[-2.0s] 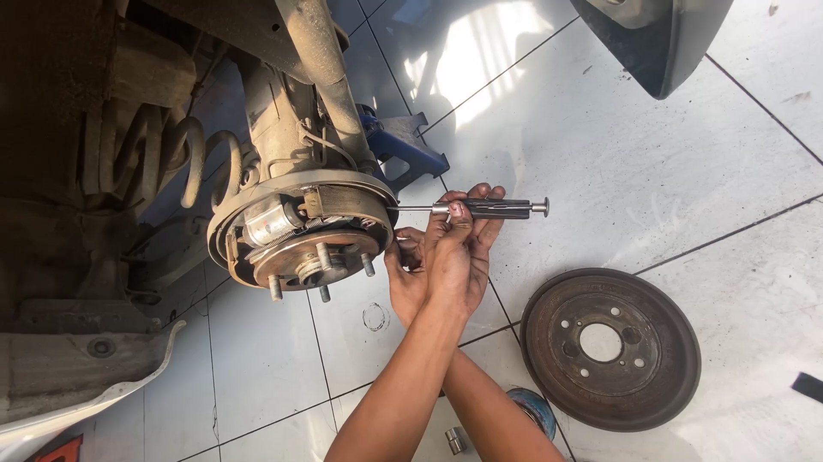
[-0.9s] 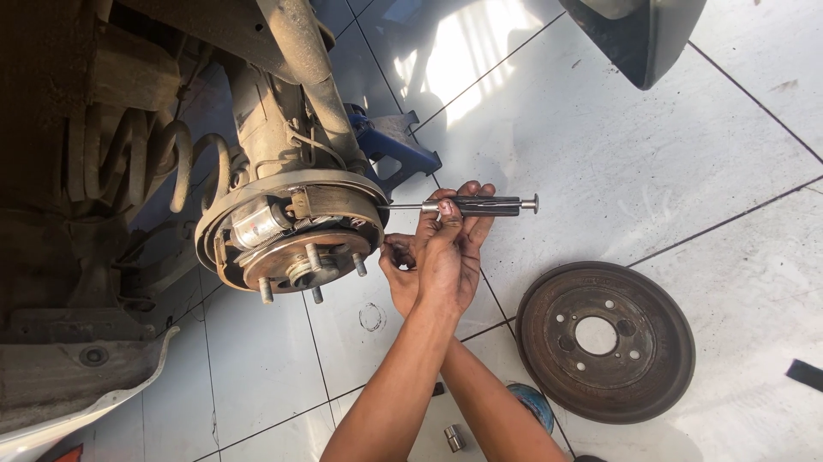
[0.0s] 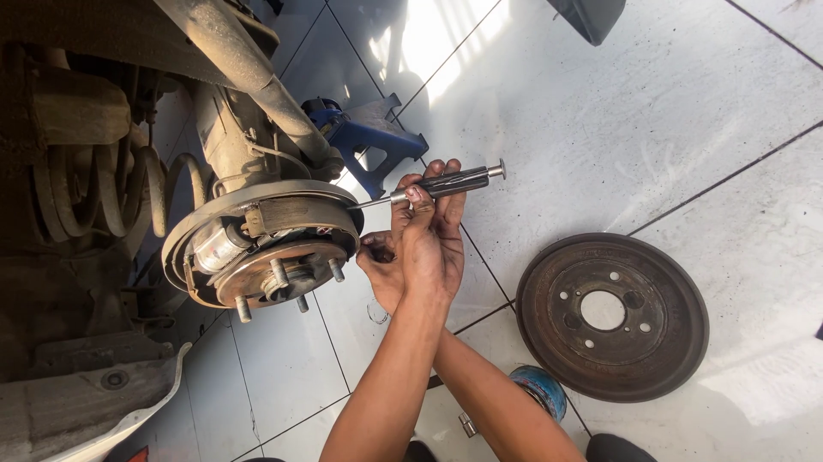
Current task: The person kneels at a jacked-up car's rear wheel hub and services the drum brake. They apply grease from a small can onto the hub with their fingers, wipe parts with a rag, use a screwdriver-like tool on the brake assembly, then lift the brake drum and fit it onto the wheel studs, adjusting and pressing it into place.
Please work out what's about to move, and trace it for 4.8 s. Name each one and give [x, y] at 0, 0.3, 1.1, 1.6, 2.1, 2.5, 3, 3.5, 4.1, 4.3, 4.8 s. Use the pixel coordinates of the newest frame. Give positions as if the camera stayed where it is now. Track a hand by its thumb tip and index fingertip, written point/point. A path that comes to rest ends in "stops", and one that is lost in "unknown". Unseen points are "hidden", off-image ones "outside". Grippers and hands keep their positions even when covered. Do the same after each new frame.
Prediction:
black-handled screwdriver: [437, 187] [442, 188] [465, 361] [384, 376] [441, 401] [443, 405] [397, 392] [422, 434] stops
dirty crumpled rag: hidden hidden hidden outside outside outside outside [521, 425] outside [180, 455] outside
left hand: [416, 187]/[423, 178] [418, 187]/[427, 179] [455, 321]/[468, 331] [390, 387]/[390, 385] [435, 417]/[438, 403] [442, 423]/[444, 407] [402, 409]/[404, 396] [364, 398]/[359, 381] [297, 444]/[377, 438] outside/[353, 431] [419, 438]/[459, 451]
right hand: [361, 254]/[364, 249] [362, 256]/[367, 249] [421, 388]/[419, 368] [535, 406]/[541, 389] [522, 421]/[522, 402] outside/[527, 436] outside [616, 416]/[643, 407] outside outside outside

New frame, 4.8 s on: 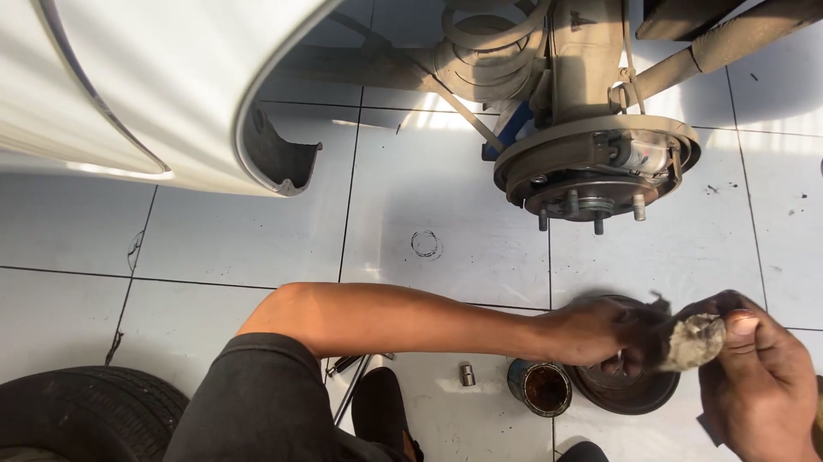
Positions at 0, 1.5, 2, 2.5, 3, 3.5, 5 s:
dirty crumpled rag: [688, 340] [505, 184] [522, 244] [518, 274] [582, 256] [621, 178] [517, 285]
left hand: [648, 331]/[654, 349] [510, 198]/[510, 189] [521, 247]/[527, 239] [513, 303]/[508, 268] [501, 382]/[487, 364] [544, 346]/[531, 318] [531, 348]/[515, 309]
right hand: [750, 328]/[711, 329] [528, 299]/[542, 281] [519, 300]/[535, 277] [518, 278]/[516, 268] [585, 254]/[587, 250] [622, 202]/[647, 177] [535, 273]/[523, 283]

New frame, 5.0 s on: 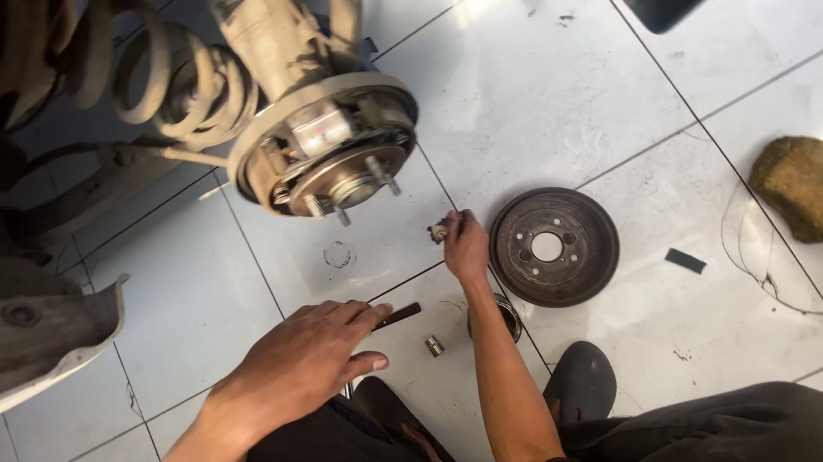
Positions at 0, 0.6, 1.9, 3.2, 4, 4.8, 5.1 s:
rusty brake drum: [553, 246] [553, 246] [553, 246] [553, 246] [578, 246] [537, 270] [495, 325]
dirty crumpled rag: [444, 230] [384, 278] [321, 327] [579, 170] [609, 179] stops
left hand: [381, 362]/[382, 309] [356, 454]/[352, 371] [389, 441]/[395, 395] [402, 335]/[389, 288] [415, 381]/[399, 314] [472, 302]/[473, 300] [458, 292]/[537, 327]
right hand: [447, 213]/[448, 224] [376, 289]/[375, 255] [654, 306]/[650, 288] [616, 192]/[616, 154] [617, 258]/[658, 258] [603, 219]/[525, 184] [492, 347]/[387, 367]

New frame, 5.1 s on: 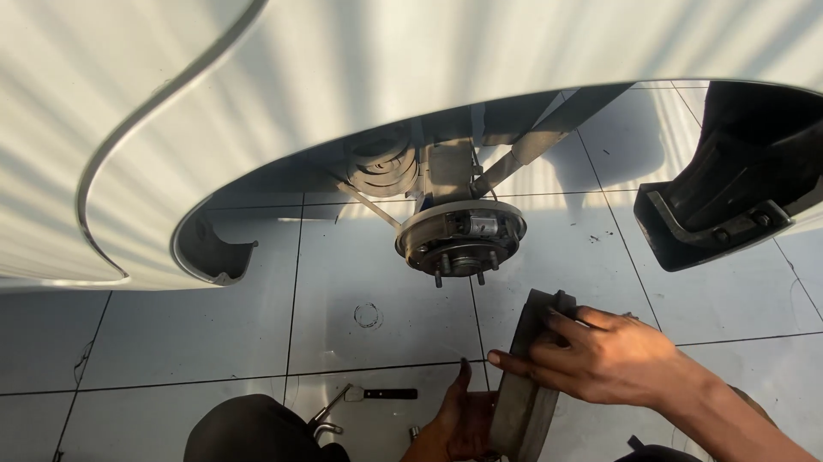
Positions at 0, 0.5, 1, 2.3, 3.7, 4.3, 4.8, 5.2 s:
rusty brake drum: [530, 379] [472, 385] [420, 390] [454, 251] [464, 245] [464, 249] [464, 245] [467, 243]
left hand: [475, 367]/[525, 419] [439, 421]/[490, 421] [371, 415]/[408, 384] [364, 277]/[383, 259] [377, 272]/[396, 254] [380, 272]/[402, 256] [393, 274]/[408, 246] [387, 273]/[406, 250]
right hand: [563, 362]/[496, 353] [490, 407]/[450, 420] [465, 398]/[413, 372] [518, 223]/[507, 241] [530, 209]/[517, 227] [526, 206]/[512, 220] [521, 204]/[513, 218] [532, 203]/[532, 219]

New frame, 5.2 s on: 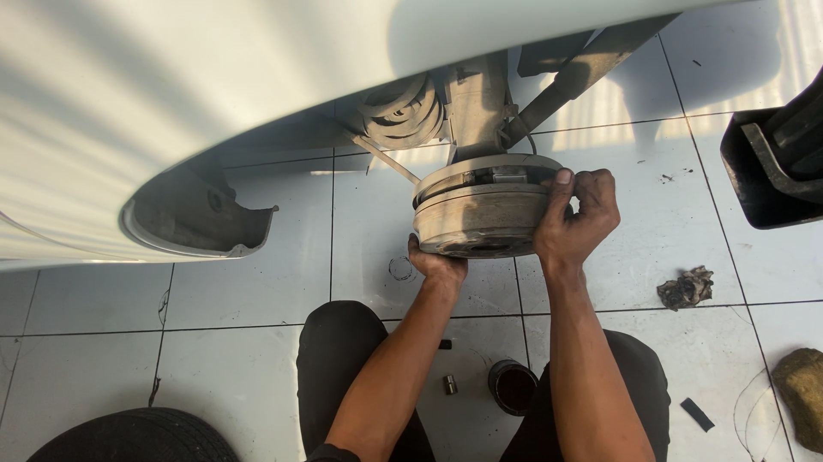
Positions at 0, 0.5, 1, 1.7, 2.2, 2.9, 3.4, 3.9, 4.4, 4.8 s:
rusty brake drum: [480, 222] [485, 219] [502, 233] [487, 230] [483, 224] [483, 225] [487, 215] [494, 217] [493, 222] [491, 226]
left hand: [413, 240]/[436, 214] [398, 231]/[425, 208] [430, 239]/[457, 216] [425, 241]/[446, 216] [428, 237]/[446, 218] [418, 231]/[443, 216] [419, 240]/[439, 217] [399, 222]/[416, 226] [399, 222]/[417, 228] [391, 221]/[413, 230]
right hand: [567, 169]/[567, 189] [549, 182]/[541, 187] [582, 186]/[573, 204] [560, 174]/[554, 191] [558, 164]/[549, 182] [565, 163]/[551, 168] [570, 169]/[563, 183] [599, 184]/[578, 200] [595, 189]/[576, 205] [589, 194]/[569, 207]

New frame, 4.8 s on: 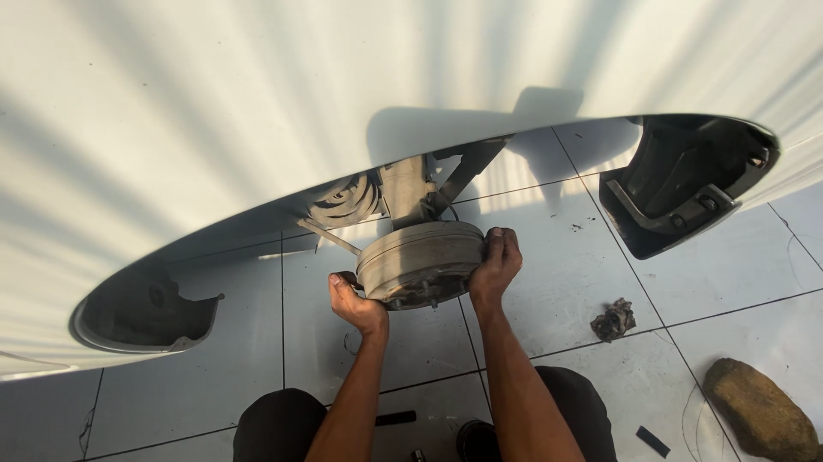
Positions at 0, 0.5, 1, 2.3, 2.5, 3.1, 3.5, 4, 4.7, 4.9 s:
rusty brake drum: [420, 264] [423, 268] [420, 285] [509, 310] [534, 294] [545, 324] [568, 346] [567, 360] stops
left hand: [332, 273]/[355, 279] [329, 279]/[349, 288] [329, 294]/[346, 304] [387, 341]/[407, 351] [408, 333]/[425, 344] [461, 330]/[473, 340] [442, 312]/[450, 319] [437, 306]/[447, 309] [407, 314]/[408, 315] [370, 313]/[371, 322]
right hand: [498, 227]/[485, 240] [499, 234]/[486, 249] [493, 245]/[485, 262] [485, 324]/[510, 320] [518, 308]/[543, 304] [498, 353]/[521, 348] [534, 377]/[538, 377] [481, 378]/[496, 385] [493, 403]/[499, 394] [615, 390]/[610, 374]

